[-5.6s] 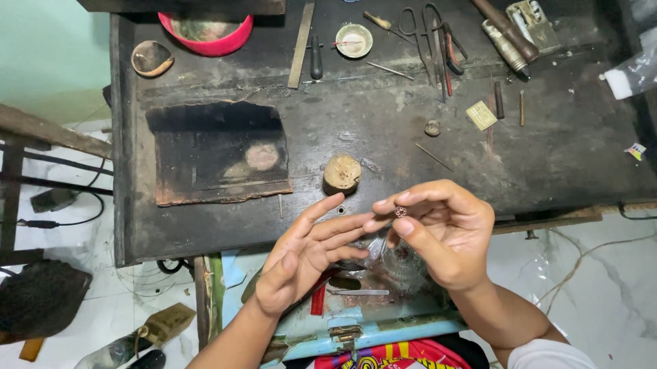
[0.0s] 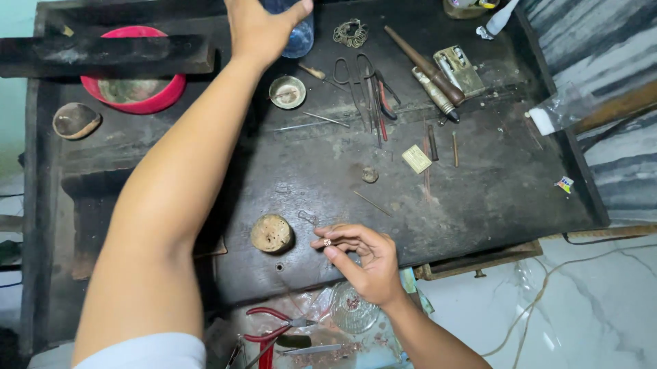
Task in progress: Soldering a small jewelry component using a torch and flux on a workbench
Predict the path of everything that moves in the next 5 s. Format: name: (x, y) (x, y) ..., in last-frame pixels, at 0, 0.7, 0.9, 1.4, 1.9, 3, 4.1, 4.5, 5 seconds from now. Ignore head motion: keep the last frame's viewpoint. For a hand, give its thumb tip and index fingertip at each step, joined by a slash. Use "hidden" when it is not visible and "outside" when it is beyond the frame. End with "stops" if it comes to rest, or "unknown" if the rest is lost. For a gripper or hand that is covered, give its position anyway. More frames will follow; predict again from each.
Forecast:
small metal jewelry component: (327, 242) (327, 244) (326, 247) (339, 268) (346, 268) (336, 309) hidden hidden hidden
small ceramic flux bowl: (287, 92) (288, 102) (268, 120) (213, 279) (239, 280) (248, 276) stops
thin red-tipped applicator stick: (284, 95) (270, 114) (266, 119) (209, 284) (231, 287) (226, 289) (231, 284) (227, 284) (206, 268)
red-handled pliers: (279, 324) (279, 324) (279, 324) (279, 324) (279, 324) (279, 324) (265, 333) (263, 344) (246, 347)
right hand: (327, 251)/(328, 241) (326, 253)/(327, 243) (326, 253)/(326, 243) (340, 271)/(340, 264) (346, 273)/(347, 266) (339, 298)/(347, 291) (283, 339)/(284, 328) (285, 338)/(289, 332) (266, 319)/(276, 322)

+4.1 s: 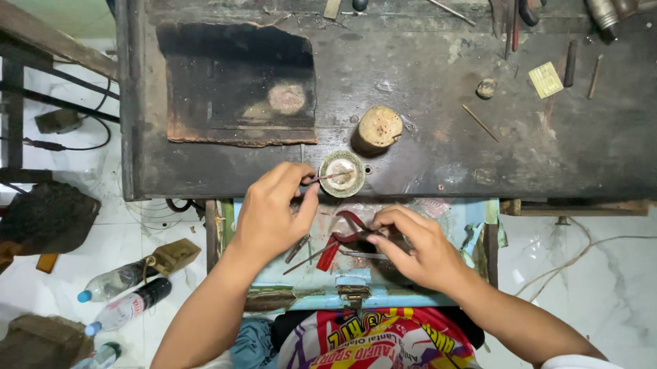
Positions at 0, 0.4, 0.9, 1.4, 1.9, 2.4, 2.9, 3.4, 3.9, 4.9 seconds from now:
small ceramic flux bowl: (342, 174) (342, 174) (342, 174) (342, 174) (342, 174) (342, 174) (346, 191) (348, 192) stops
thin red-tipped applicator stick: (330, 176) (328, 175) (308, 155) (312, 160) stops
red-handled pliers: (356, 231) (357, 238) (358, 235) (339, 218) (330, 215) (298, 187) (321, 193) (328, 200) (329, 201) (326, 196)
left hand: (315, 187)/(317, 174) (310, 180)/(317, 178) (290, 165)/(295, 161) (347, 223)/(353, 219) (334, 217)/(334, 212) (307, 184)/(305, 184) (327, 188)/(333, 188) (337, 197)/(340, 198) (337, 197)/(342, 195) (334, 193)/(339, 192)
right hand: (372, 240)/(374, 230) (379, 238)/(384, 234) (380, 213)/(388, 219) (366, 202)/(362, 198) (353, 223)/(387, 235) (331, 205)/(360, 151) (333, 211)/(358, 164) (336, 213)/(356, 169) stops

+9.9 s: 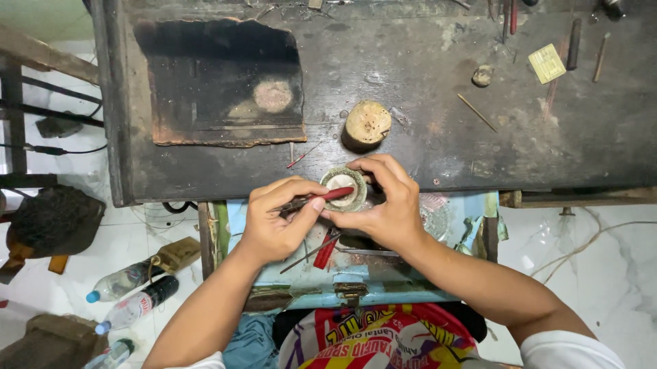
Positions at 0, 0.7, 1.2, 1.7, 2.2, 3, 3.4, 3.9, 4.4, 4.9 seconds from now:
red-handled pliers: (314, 200) (319, 198) (318, 202) (301, 203) (304, 202) (309, 199) (313, 197) (309, 209) (313, 203) (313, 206)

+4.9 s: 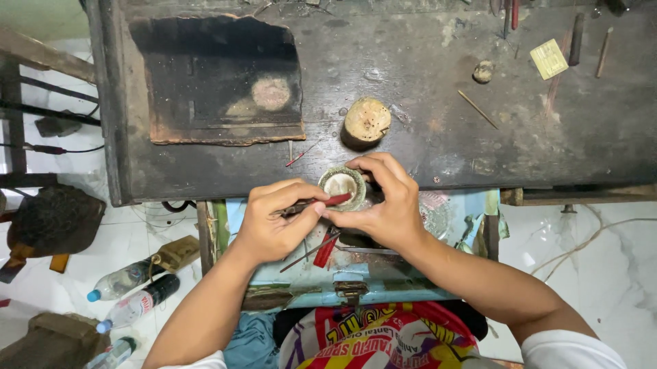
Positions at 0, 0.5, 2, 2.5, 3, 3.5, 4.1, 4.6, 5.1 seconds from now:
red-handled pliers: (312, 205) (309, 208) (303, 206) (301, 207) (303, 199) (304, 194) (299, 208) (301, 208) (269, 188)
left hand: (322, 198)/(328, 200) (322, 200)/(329, 202) (315, 195)/(319, 197) (314, 198)/(319, 201) (311, 193)/(316, 194) (312, 192)/(319, 193) (312, 198)/(315, 203) (312, 199)/(316, 203) (267, 185)/(281, 174)

